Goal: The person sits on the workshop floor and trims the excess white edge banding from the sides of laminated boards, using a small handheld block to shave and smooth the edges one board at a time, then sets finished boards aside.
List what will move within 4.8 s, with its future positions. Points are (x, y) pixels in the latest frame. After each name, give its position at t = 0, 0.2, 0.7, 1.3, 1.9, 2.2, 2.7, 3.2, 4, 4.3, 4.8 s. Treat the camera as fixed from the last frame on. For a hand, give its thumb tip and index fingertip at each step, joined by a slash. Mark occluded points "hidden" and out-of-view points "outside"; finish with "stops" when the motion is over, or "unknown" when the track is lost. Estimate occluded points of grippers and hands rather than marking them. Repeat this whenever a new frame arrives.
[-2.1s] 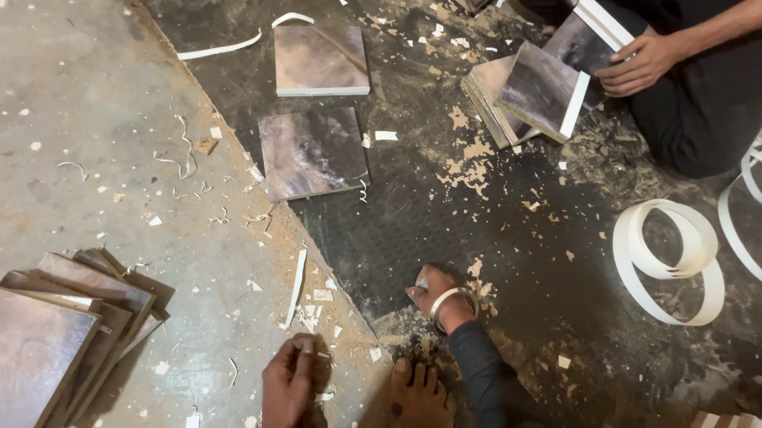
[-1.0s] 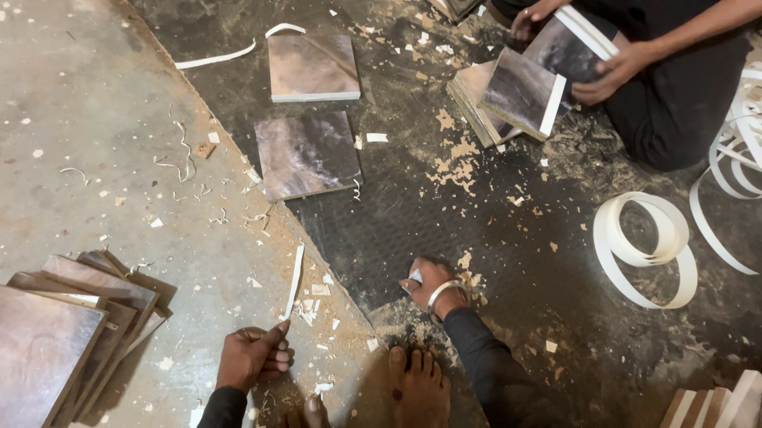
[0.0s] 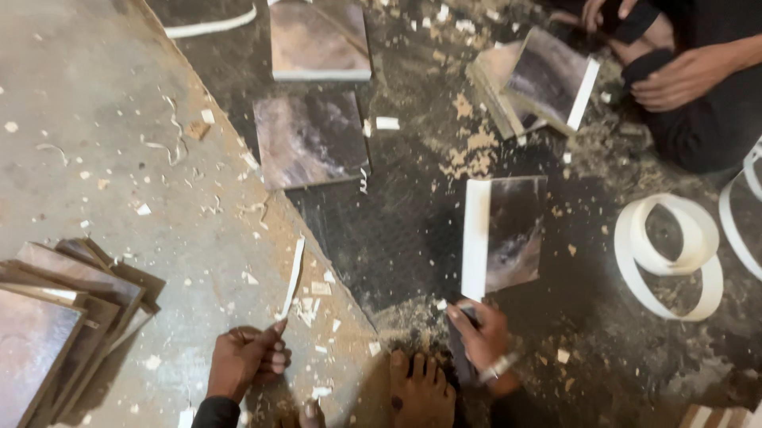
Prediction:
flat metal trimming blade: (462, 339) (489, 330) (452, 293) (337, 291) (306, 394) (291, 394) (263, 338) (257, 322) (212, 280) (173, 256) (158, 244)
marbled laminated board with white edge: (502, 234) (502, 234) (380, 247) (208, 275) (102, 385) (65, 384) outside outside outside outside outside
long white edge banding offcut: hidden hidden hidden hidden hidden hidden hidden hidden (203, 303) (171, 293) (149, 263)
left hand: (280, 321)/(279, 345) (287, 317)/(287, 339) (262, 329)/(267, 338) (223, 265)/(206, 284) (185, 329)/(132, 317) (179, 321)/(128, 305) (173, 316)/(111, 295) (167, 303)/(117, 276) (160, 291)/(110, 266) (140, 295)/(98, 262) (136, 300)/(111, 260)
right hand: (446, 302)/(444, 307) (478, 316)/(476, 317) (439, 300)/(442, 300) (316, 302)/(322, 287) (291, 366)/(289, 358) (273, 358)/(276, 343) (254, 338)/(247, 328) (251, 327)/(241, 321) (203, 270)/(194, 261) (164, 253)/(151, 239) (141, 233)/(126, 231)

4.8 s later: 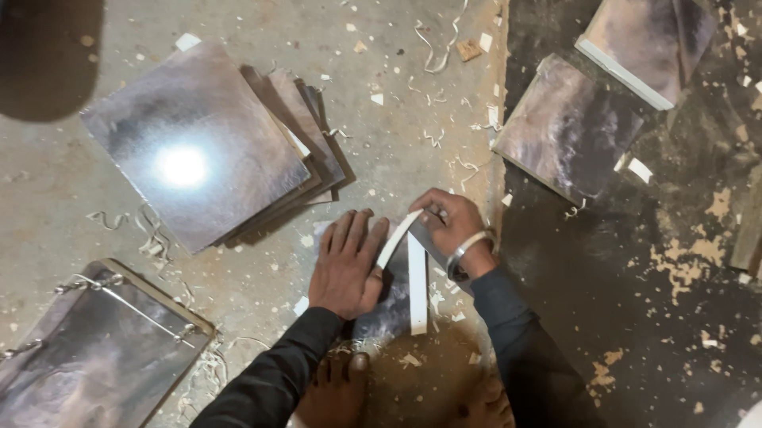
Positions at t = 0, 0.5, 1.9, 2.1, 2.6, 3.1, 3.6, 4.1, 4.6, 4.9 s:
flat metal trimming blade: (429, 235) (439, 296) (422, 380) (429, 402) (442, 380) (465, 273) (448, 289) (447, 325) (459, 318) (461, 285)
marbled laminated board with white edge: (371, 279) (370, 283) (363, 316) (368, 328) (382, 330) (395, 330) (383, 320) (380, 315) (390, 316) (391, 317)
long white edge banding offcut: (398, 237) (417, 201) stops
left hand: (377, 274)/(378, 220) (404, 273)/(370, 219) (399, 298)/(358, 246) (404, 310)/(362, 257) (420, 313)/(381, 258) (432, 312)/(394, 260) (419, 300)/(380, 251) (411, 298)/(373, 251) (423, 300)/(391, 250) (427, 302)/(398, 250)
right hand: (416, 210)/(409, 203) (431, 275)/(430, 252) (392, 387)/(422, 320) (400, 409)/(428, 345) (424, 378)/(440, 348) (467, 279)/(467, 259) (459, 293)/(436, 280) (463, 334)/(443, 327) (467, 324)/(448, 317) (463, 289)/(452, 280)

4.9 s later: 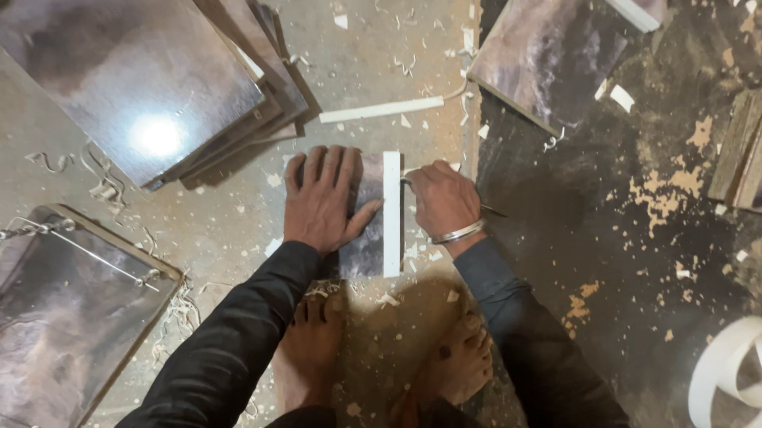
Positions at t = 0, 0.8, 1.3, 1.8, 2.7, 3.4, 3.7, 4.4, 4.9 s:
flat metal trimming blade: (414, 181) (414, 164) (431, 247) (540, 298) (549, 300) (552, 297) (553, 293) (429, 294) (400, 313)
marbled laminated board with white edge: (343, 215) (342, 216) (338, 214) (335, 210) (321, 212) (330, 215) (335, 217) (349, 210) (307, 90)
left hand: (380, 199)/(348, 146) (376, 193)/(349, 137) (377, 204)/(351, 154) (400, 213)/(366, 168) (424, 229)/(400, 190) (415, 223)/(393, 181) (368, 218)/(328, 181) (329, 250)/(290, 219) (100, 247)/(72, 215)
right hand: (416, 185)/(406, 176) (412, 162)/(408, 152) (441, 250)/(423, 245) (524, 281)/(540, 284) (536, 287)/(556, 298) (538, 286)/(557, 297) (538, 281)/(551, 287) (422, 266)/(417, 235) (407, 261)/(393, 236)

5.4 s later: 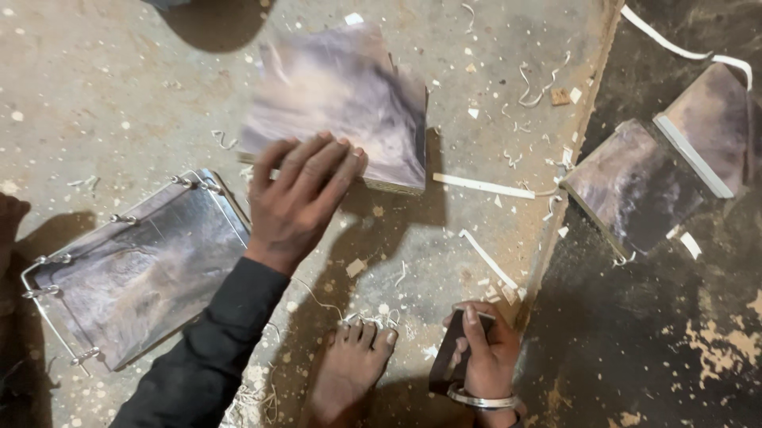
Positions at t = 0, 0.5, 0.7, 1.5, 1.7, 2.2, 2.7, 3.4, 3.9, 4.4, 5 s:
flat metal trimming blade: (455, 351) (457, 362) (463, 361) (474, 369) (505, 391) outside outside outside outside outside outside
marbled laminated board with white edge: (339, 125) (341, 111) (361, 82) (297, 125) (297, 125) (297, 125) (297, 125) hidden hidden hidden hidden
left hand: (345, 171)/(356, 153) (338, 163)/(346, 132) (299, 130)/(298, 87) (345, 197)/(276, 166) (469, 280)/(451, 229) (562, 413)/(564, 377) outside/(588, 422) outside outside outside (568, 426)/(568, 414)
right hand: (472, 309)/(461, 308) (474, 318)/(463, 318) (480, 322)/(473, 318) (484, 340)/(481, 330) (519, 354)/(508, 355) outside/(546, 424) outside outside outside outside outside

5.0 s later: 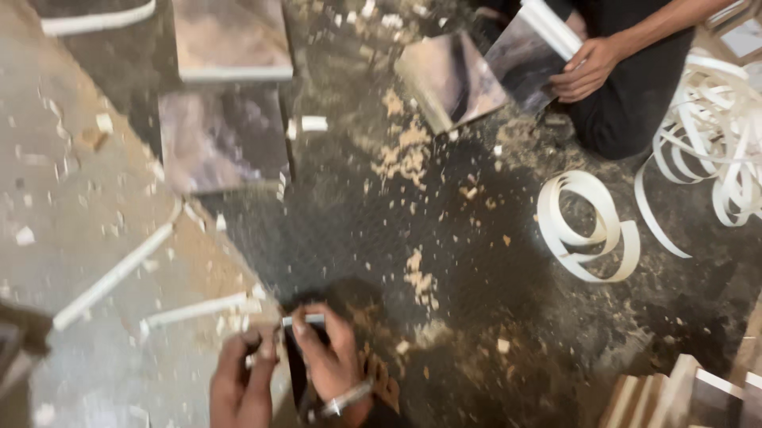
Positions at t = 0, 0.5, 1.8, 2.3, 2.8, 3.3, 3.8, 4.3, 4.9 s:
flat metal trimming blade: (304, 360) (306, 337) (308, 350) (306, 350) (307, 348) (307, 348) (313, 349) (409, 303) (458, 344)
left hand: (270, 350)/(272, 336) (293, 325)/(298, 322) (280, 344)/(280, 332) (281, 341)/(279, 331) (280, 339)/(278, 329) (278, 343)/(276, 333) (276, 347)/(273, 336) (264, 355)/(265, 341) (344, 319)/(332, 291)
right hand: (298, 320)/(296, 319) (306, 324)/(303, 326) (304, 325)/(301, 332) (302, 327)/(301, 334) (302, 326)/(301, 333) (301, 321)/(300, 329) (306, 321)/(303, 325) (412, 277)/(416, 268) (463, 302)/(465, 304)

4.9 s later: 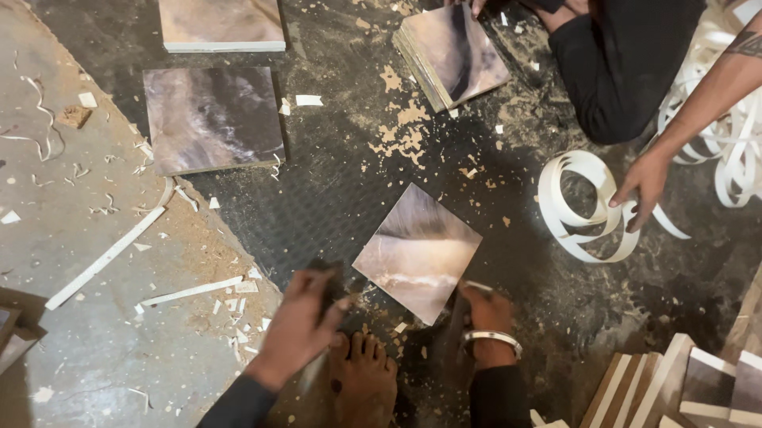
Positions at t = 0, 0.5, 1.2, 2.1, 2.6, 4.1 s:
flat metal trimming blade: (458, 323) (426, 319) (351, 329) (220, 360) (175, 324) (166, 251)
marbled laminated board with white edge: (417, 252) (366, 236) (166, 307) (91, 325) (62, 311) (48, 280)
left hand: (344, 299)/(332, 271) (334, 282)/(309, 245) (82, 289)/(88, 298) (58, 293)/outside (30, 279)/outside (14, 246)/outside
right hand: (465, 282)/(466, 284) (429, 275)/(418, 267) (336, 285)/(320, 270) (196, 326)/(197, 307) (164, 310)/(145, 297) (151, 240)/(137, 237)

